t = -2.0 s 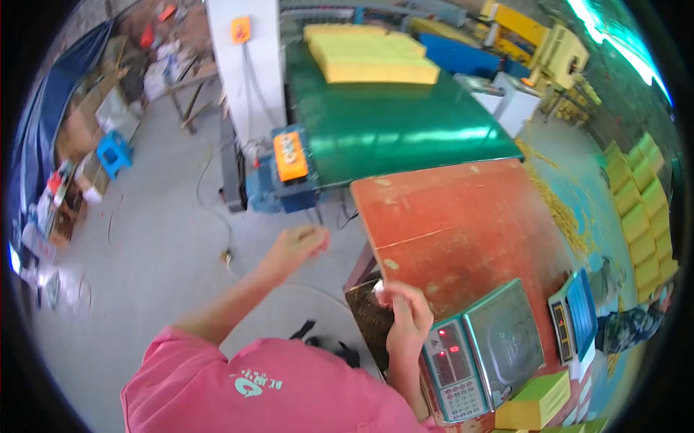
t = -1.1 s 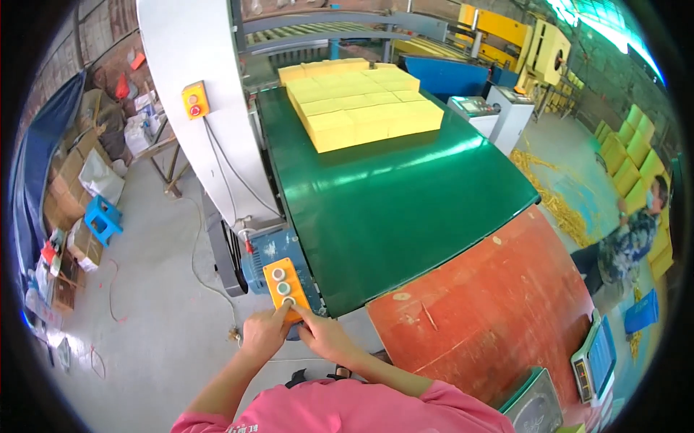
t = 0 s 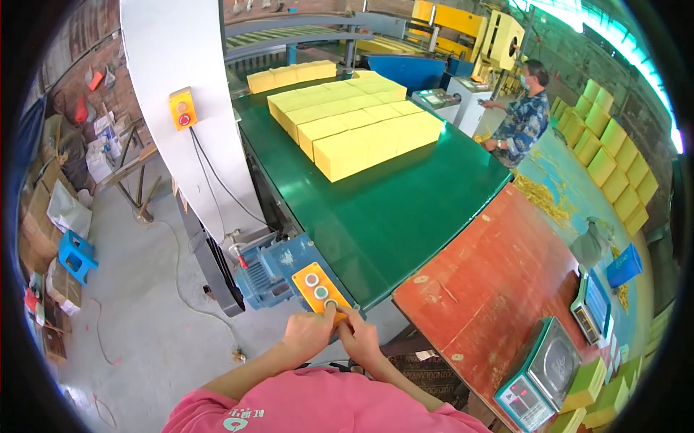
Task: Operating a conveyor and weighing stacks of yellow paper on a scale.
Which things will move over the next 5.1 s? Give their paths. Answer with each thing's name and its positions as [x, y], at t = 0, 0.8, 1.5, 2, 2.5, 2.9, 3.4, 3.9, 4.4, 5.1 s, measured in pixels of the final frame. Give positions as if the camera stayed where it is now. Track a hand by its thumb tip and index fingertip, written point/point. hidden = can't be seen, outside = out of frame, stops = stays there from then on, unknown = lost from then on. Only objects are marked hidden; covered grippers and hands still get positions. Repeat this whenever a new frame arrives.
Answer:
yellow paper stack: [339, 157] [339, 157] [339, 157] [339, 157] [339, 157] [339, 157] [339, 157] [339, 157] [339, 157] [474, 300]
left hand: [334, 325]/[329, 308] [335, 325]/[327, 312] [333, 327]/[327, 312] [333, 326]/[330, 305] [326, 323]/[326, 300] [323, 321]/[321, 298] [316, 318]/[315, 299] [313, 316]/[314, 298] [311, 316]/[312, 297] [498, 301]/[508, 286]
right hand: [343, 323]/[341, 308] [342, 322]/[339, 307] [341, 324]/[339, 308] [340, 324]/[340, 306] [336, 323]/[337, 304] [333, 322]/[331, 301] [338, 344]/[335, 318] [373, 365]/[370, 343] [411, 369]/[410, 352] [420, 379]/[420, 368]

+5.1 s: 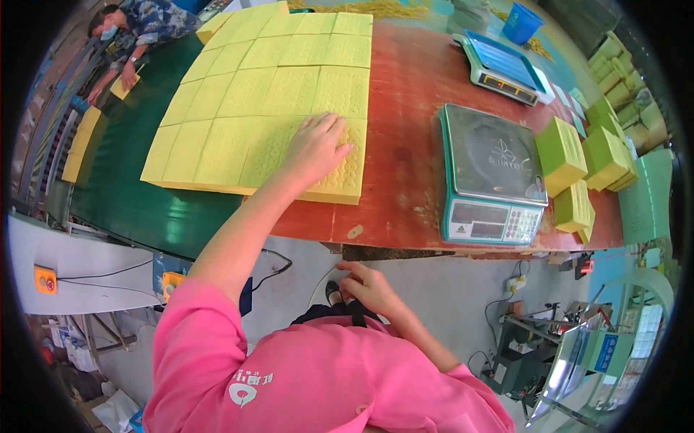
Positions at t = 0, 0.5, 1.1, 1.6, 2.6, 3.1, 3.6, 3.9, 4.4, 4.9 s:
yellow paper stack: [333, 160] [342, 233] [481, 134] [503, 145] [497, 174] [497, 174] [497, 174] [497, 174] [497, 174] [502, 166]
yellow paper stack: [343, 91] [343, 91] [343, 91] [343, 91] [381, 221] [358, 245] [533, 105] [524, 101] [533, 107] [528, 105]
left hand: [347, 146]/[343, 121] [363, 232]/[368, 196] [497, 135]/[500, 126] [454, 154]/[450, 157] [332, 254]/[312, 236] [344, 268]/[338, 242] [535, 117]/[527, 98] [538, 88]/[512, 90] [537, 90]/[513, 96] [493, 106]/[491, 105]
right hand: [343, 282]/[339, 268] [364, 283]/[356, 253] [529, 173]/[544, 137] [523, 171]/[527, 141] [400, 221]/[404, 200] [379, 251]/[388, 226] [572, 120]/[552, 117] [545, 112]/[534, 113] [545, 120]/[532, 119] [543, 126]/[524, 115]

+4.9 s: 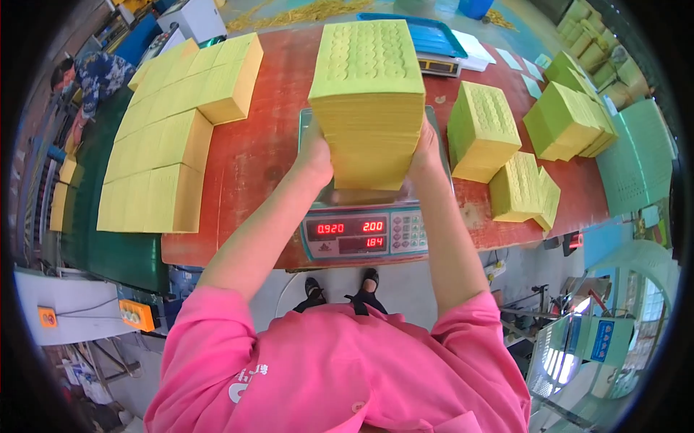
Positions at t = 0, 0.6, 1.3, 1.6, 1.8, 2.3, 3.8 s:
yellow paper stack: [370, 166] [373, 159] [373, 159] [373, 159] [373, 159] [359, 173] [539, 136]
yellow paper stack: [368, 84] [380, 100] [380, 100] [380, 100] [380, 100] [379, 105] [563, 92]
left hand: [330, 101]/[345, 97] [291, 174]/[310, 156] [251, 185]/[295, 166] [255, 156]/[300, 142] [258, 125]/[298, 115] [310, 148]/[325, 140] [537, 67]/[529, 72]
right hand: [419, 101]/[399, 95] [447, 174]/[422, 158] [452, 192]/[428, 177] [450, 192]/[426, 175] [450, 174]/[427, 160] [406, 180]/[404, 158] [549, 138]/[535, 131]

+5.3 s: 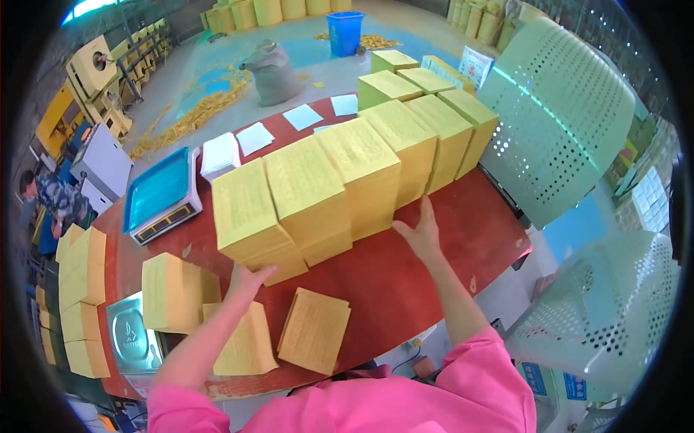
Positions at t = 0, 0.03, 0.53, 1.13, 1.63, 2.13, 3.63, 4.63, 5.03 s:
yellow paper stack: [271, 265] [274, 265] [277, 267] [277, 270] [276, 268] [268, 266] [263, 217] [264, 192] [259, 191]
yellow paper stack: [247, 214] [252, 213] [247, 217] [242, 222] [245, 221] [233, 216] [237, 178] [245, 149] [239, 147]
tall yellow paper stack: [309, 200] [309, 200] [314, 195] [310, 193] [310, 191] [297, 186] [292, 156] [293, 136] [278, 125]
tall yellow paper stack: [361, 174] [361, 174] [368, 171] [364, 168] [366, 165] [351, 159] [336, 132] [334, 119] [322, 116]
tall yellow paper stack: [404, 148] [404, 148] [411, 145] [408, 142] [408, 139] [392, 131] [369, 110] [369, 101] [356, 97]
left hand: [275, 268]/[261, 246] [277, 267]/[262, 248] [278, 269]/[259, 257] [275, 272]/[257, 259] [280, 273]/[257, 261] [269, 270]/[247, 256] [264, 218]/[241, 212] [262, 190]/[242, 182] [207, 165]/[192, 156]
right hand: [397, 224]/[428, 199] [397, 223]/[427, 196] [401, 214]/[432, 185] [418, 201]/[434, 180] [418, 198]/[424, 185] [402, 193]/[408, 179] [381, 165]/[392, 151] [383, 158]/[395, 142] [362, 180]/[361, 166]

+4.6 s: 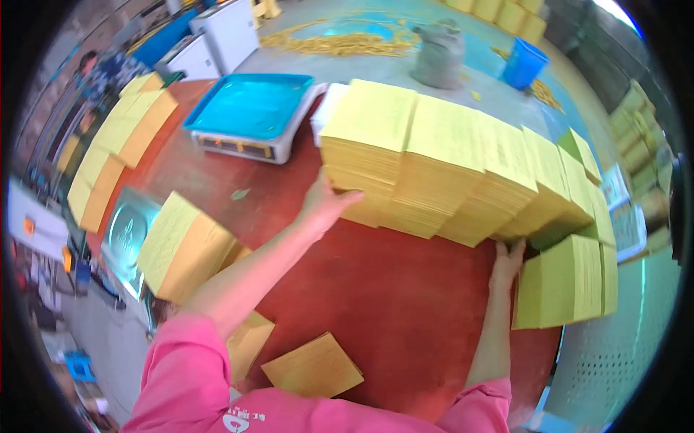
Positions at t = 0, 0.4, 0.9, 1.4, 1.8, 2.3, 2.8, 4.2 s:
yellow paper stack: [357, 204] [352, 204] [347, 202] [333, 260] [331, 276] [331, 276] [331, 276] [476, 287]
yellow paper stack: [367, 132] [361, 131] [346, 136] [330, 201] [320, 210] [320, 210] [320, 210] [518, 239]
tall yellow paper stack: [436, 162] [438, 158] [438, 158] [438, 158] [438, 158] [446, 150] [439, 149] [407, 145]
tall yellow paper stack: [492, 179] [492, 178] [492, 178] [492, 178] [492, 178] [493, 178] [489, 170] [468, 163]
left hand: [356, 193]/[339, 165] [303, 131]/[293, 102] [389, 99]/[372, 105] [374, 147]/[354, 153] [369, 138]/[361, 129] [401, 172]/[399, 151] [405, 164]/[399, 159] [535, 253]/[515, 259]
right hand: [499, 241]/[520, 231] [467, 260]/[477, 245] [403, 227]/[397, 223] [402, 206]/[396, 207] [451, 244]/[465, 235] [465, 234]/[507, 228] [464, 213]/[503, 216] [497, 318]/[505, 306]

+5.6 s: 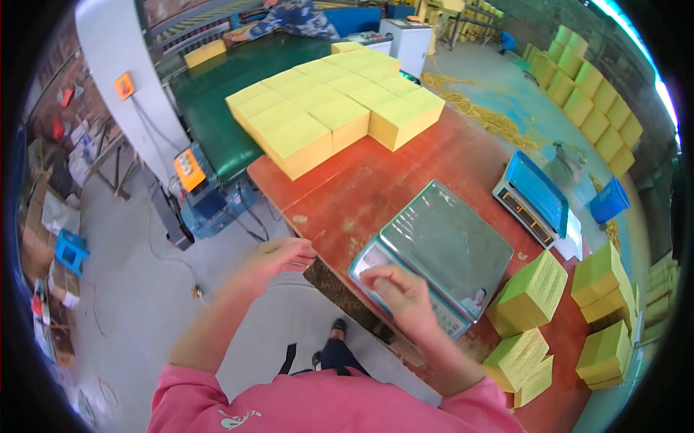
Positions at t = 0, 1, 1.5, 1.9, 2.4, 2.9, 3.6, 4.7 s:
yellow paper stack: [397, 124] [397, 111] [375, 143] [309, 185] [303, 196] [313, 203] [277, 192] [468, 219]
yellow paper stack: [423, 107] [423, 111] [418, 139] [384, 172] [375, 171] stops
left hand: [297, 243]/[309, 244] [407, 129]/[401, 110] [394, 169]/[388, 145] [339, 218]/[338, 185] [336, 221]/[337, 188] [336, 220]/[336, 187] [281, 196]/[293, 198] [390, 176]/[384, 153]
right hand: [379, 284]/[368, 278] [425, 103]/[434, 103] [422, 133]/[433, 130] [391, 167]/[408, 158] [323, 274]/[322, 267] [340, 256]/[331, 250] [295, 246]/[297, 241] [460, 261]/[476, 235]

